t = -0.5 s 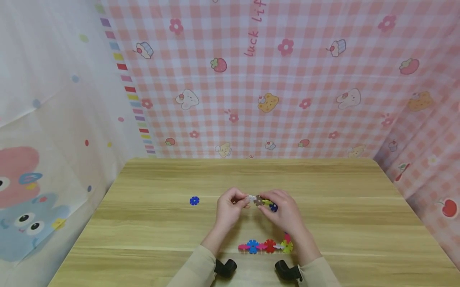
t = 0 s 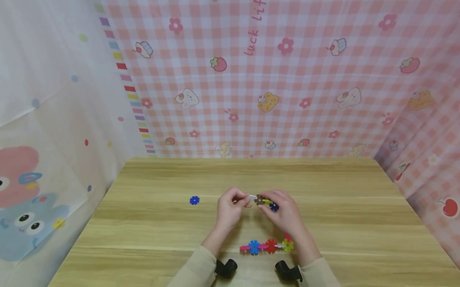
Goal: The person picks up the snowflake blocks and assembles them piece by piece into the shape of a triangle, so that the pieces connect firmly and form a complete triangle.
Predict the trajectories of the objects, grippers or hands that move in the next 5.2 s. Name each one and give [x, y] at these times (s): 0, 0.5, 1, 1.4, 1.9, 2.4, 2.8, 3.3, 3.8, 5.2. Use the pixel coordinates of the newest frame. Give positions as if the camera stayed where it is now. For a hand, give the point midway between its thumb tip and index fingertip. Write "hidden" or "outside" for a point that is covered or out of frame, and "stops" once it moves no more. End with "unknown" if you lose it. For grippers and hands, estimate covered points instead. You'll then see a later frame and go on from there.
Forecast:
dark blue snowflake block: [194, 200] [194, 200] [194, 200] [194, 200] [195, 199] [194, 200] [193, 200] [211, 198] [242, 195] [246, 198]
left hand: [248, 196] [248, 195] [241, 201] [209, 190] [196, 193] [196, 196] [195, 197] [211, 193] [238, 192] [242, 195]

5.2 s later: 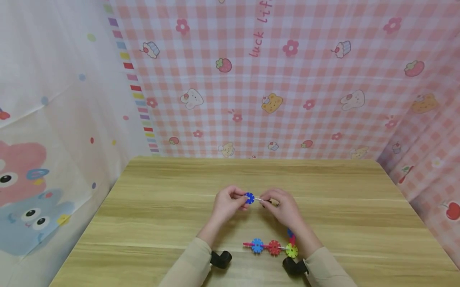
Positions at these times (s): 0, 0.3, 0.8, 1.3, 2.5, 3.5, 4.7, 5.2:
chain of colourful snowflake blocks: [280, 238] [280, 239] [279, 239] [282, 235] [272, 229] [266, 230] [263, 230] [261, 230]
dark blue snowflake block: [249, 198] [250, 199] [252, 200] [259, 196] [260, 195] [264, 200] stops
white snowflake block: [259, 200] [259, 201] [260, 202] [267, 198] [266, 199] [268, 204] [266, 207] [266, 207]
left hand: [245, 195] [245, 196] [247, 196] [248, 211] [246, 210] [246, 201] stops
right hand: [257, 199] [256, 200] [257, 200] [262, 196] [264, 197] [266, 203] [263, 196] [261, 195]

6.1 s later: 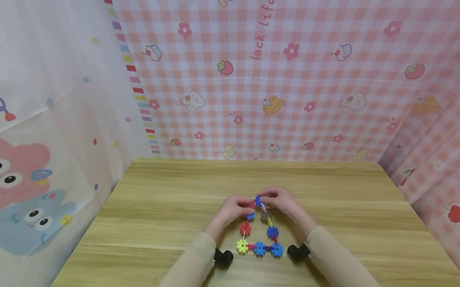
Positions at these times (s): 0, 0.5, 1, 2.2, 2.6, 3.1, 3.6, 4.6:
left hand: [253, 204] [253, 205] [254, 206] [255, 208] [254, 207] [254, 206] [252, 206] [231, 203]
right hand: [257, 195] [257, 195] [258, 194] [257, 198] [257, 197] [258, 196] [261, 202] [273, 201]

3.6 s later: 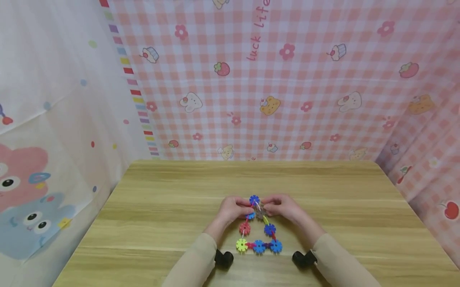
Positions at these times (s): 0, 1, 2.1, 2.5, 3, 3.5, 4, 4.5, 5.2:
left hand: [251, 206] [229, 203] [257, 203] [257, 207] [254, 210] [254, 210] [254, 209] [254, 209] [257, 212]
right hand: [260, 203] [272, 201] [278, 239] [274, 230] [269, 222] [268, 221] [268, 222] [267, 227] [265, 226]

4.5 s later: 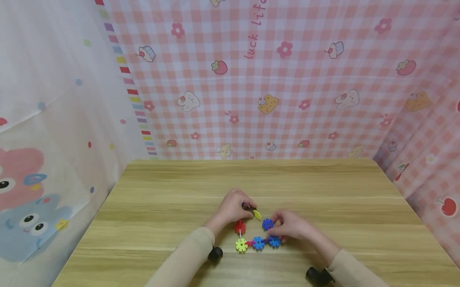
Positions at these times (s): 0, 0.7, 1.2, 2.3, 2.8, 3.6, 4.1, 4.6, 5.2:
right hand: [266, 225] [264, 225] [264, 220] [265, 214] [265, 214] [265, 214] [265, 214] [265, 214] [261, 214]

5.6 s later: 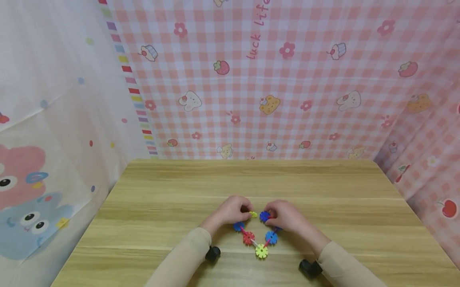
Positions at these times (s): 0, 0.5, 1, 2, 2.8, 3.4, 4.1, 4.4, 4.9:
chain of colourful snowflake blocks: [257, 233] [255, 235] [255, 236] [253, 238] stops
left hand: [252, 212] [259, 212] [257, 214] [257, 212] [256, 212] [258, 213] [250, 210] [241, 214] [238, 219]
right hand: [262, 215] [262, 213] [264, 214] [264, 215] [265, 216] [264, 215] [256, 214] [253, 215] [252, 216]

